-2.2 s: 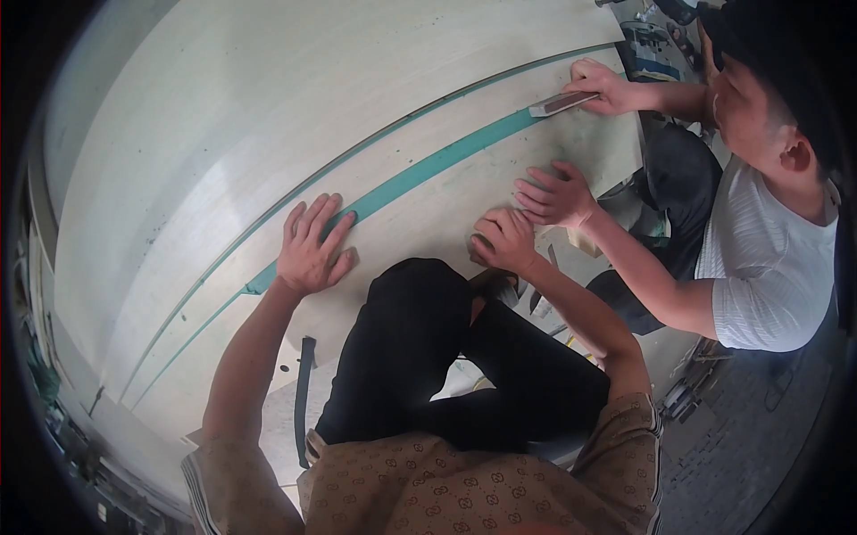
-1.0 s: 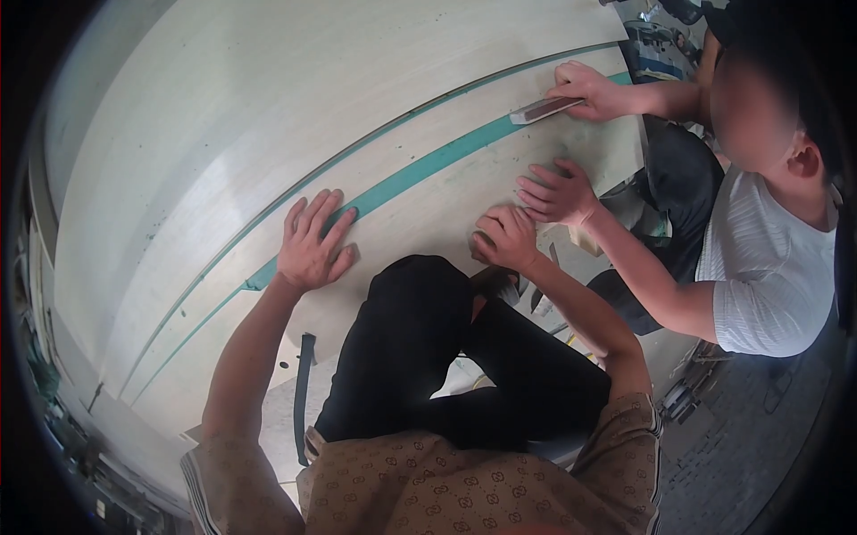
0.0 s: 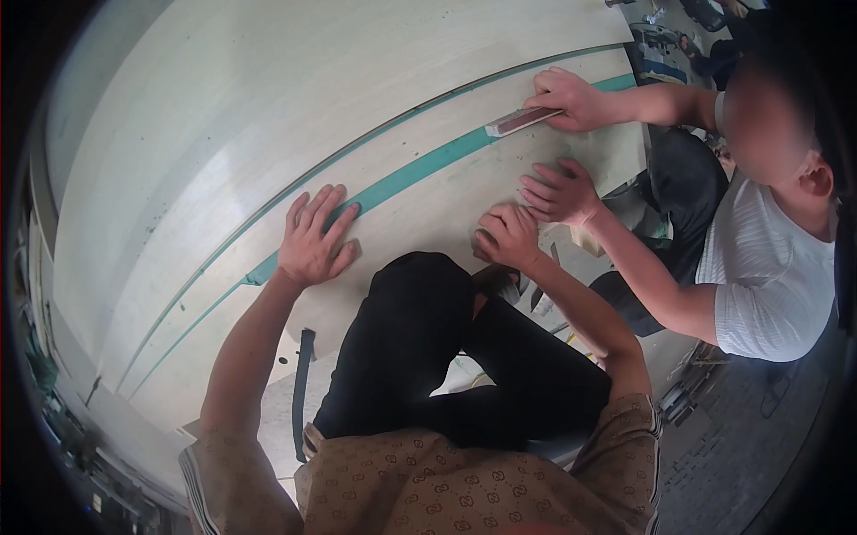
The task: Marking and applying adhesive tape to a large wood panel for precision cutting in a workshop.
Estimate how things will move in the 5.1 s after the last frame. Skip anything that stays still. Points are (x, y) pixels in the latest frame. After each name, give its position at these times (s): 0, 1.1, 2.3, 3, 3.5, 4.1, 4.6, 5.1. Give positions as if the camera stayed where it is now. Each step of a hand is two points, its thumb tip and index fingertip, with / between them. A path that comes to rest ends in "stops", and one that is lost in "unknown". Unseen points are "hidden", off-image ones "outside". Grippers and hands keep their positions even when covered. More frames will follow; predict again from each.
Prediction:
right hand: (479, 233)/(483, 222) (479, 233)/(483, 222) (444, 176)/(448, 147) (490, 146)/(498, 127) (475, 146)/(500, 110) (491, 148)/(513, 114) (493, 148)/(512, 118) (503, 140)/(521, 118)

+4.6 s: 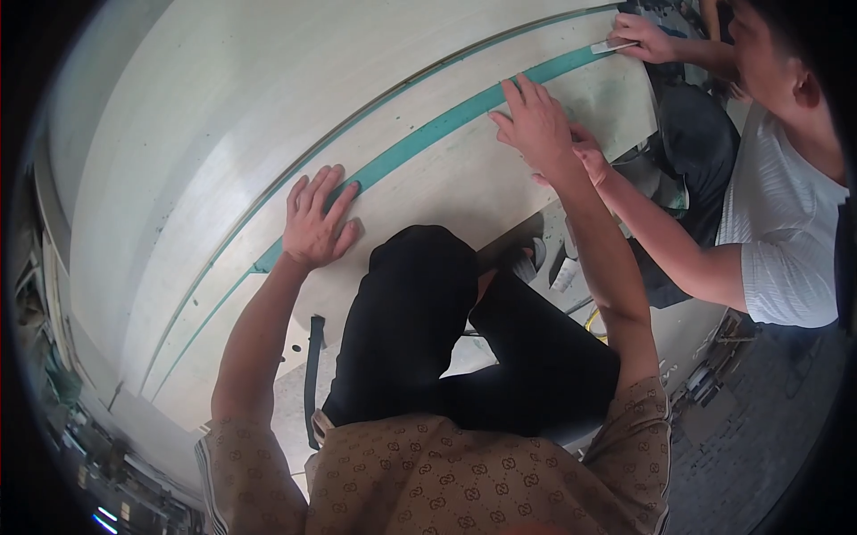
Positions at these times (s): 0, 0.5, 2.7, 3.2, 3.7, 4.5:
right hand: (494, 118)/(509, 86) (503, 110)/(519, 86) (427, 201)/(414, 188) stops

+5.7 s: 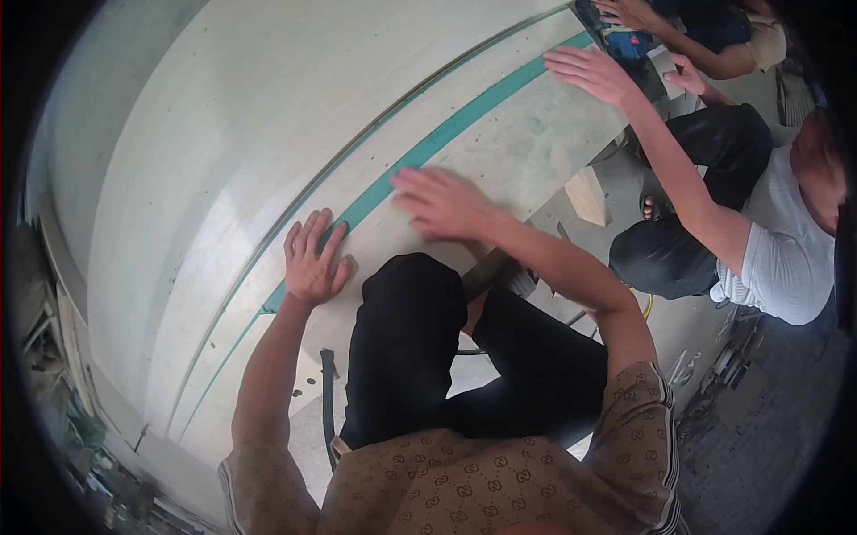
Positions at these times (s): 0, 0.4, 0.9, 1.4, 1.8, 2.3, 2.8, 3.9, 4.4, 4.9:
right hand: (418, 215)/(405, 197) (460, 143)/(477, 100) (459, 156)/(459, 116) (486, 129)/(485, 95) (513, 89)/(528, 59) (513, 87)/(529, 60) (481, 130)/(488, 95) (499, 120)/(508, 87) (498, 128)/(505, 100) (576, 68)/(555, 52)

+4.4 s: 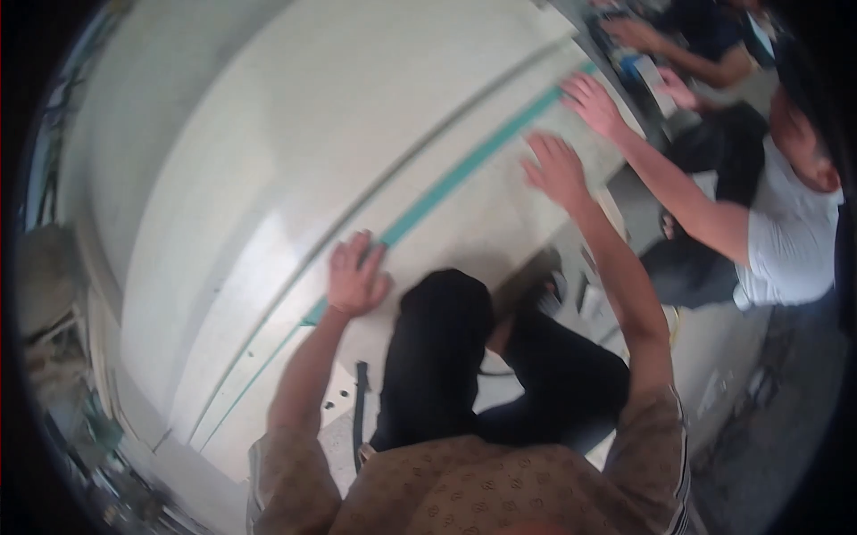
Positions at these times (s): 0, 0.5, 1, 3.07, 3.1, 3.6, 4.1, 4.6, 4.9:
left hand: (383, 279)/(380, 246) (407, 273)/(402, 242) (429, 260)/(429, 230) (377, 284)/(376, 238) (377, 283)/(377, 238) (379, 260)/(379, 235) (389, 268)/(385, 240) (392, 271)/(385, 240) unknown
right hand: (525, 165)/(530, 140) (591, 106)/(571, 93) (623, 121)/(616, 100) (467, 267)/(465, 247) (469, 267)/(466, 247) (454, 272)/(455, 252) (451, 270)/(442, 248) stops

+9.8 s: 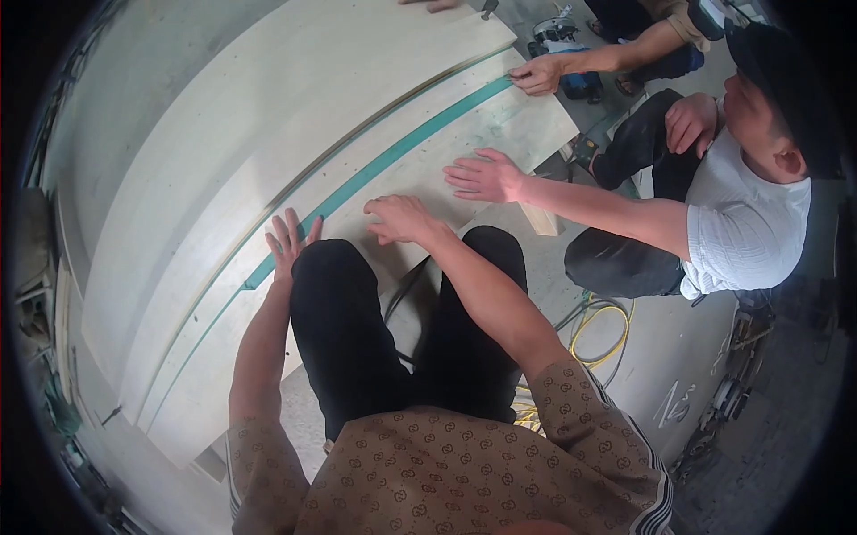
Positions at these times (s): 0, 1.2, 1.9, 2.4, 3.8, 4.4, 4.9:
right hand: (373, 230)/(371, 213) (373, 231)/(373, 213) (373, 230)/(372, 212) (373, 229)/(373, 212) (388, 271)/(381, 263) (419, 298)/(377, 265) (415, 298)/(386, 262)

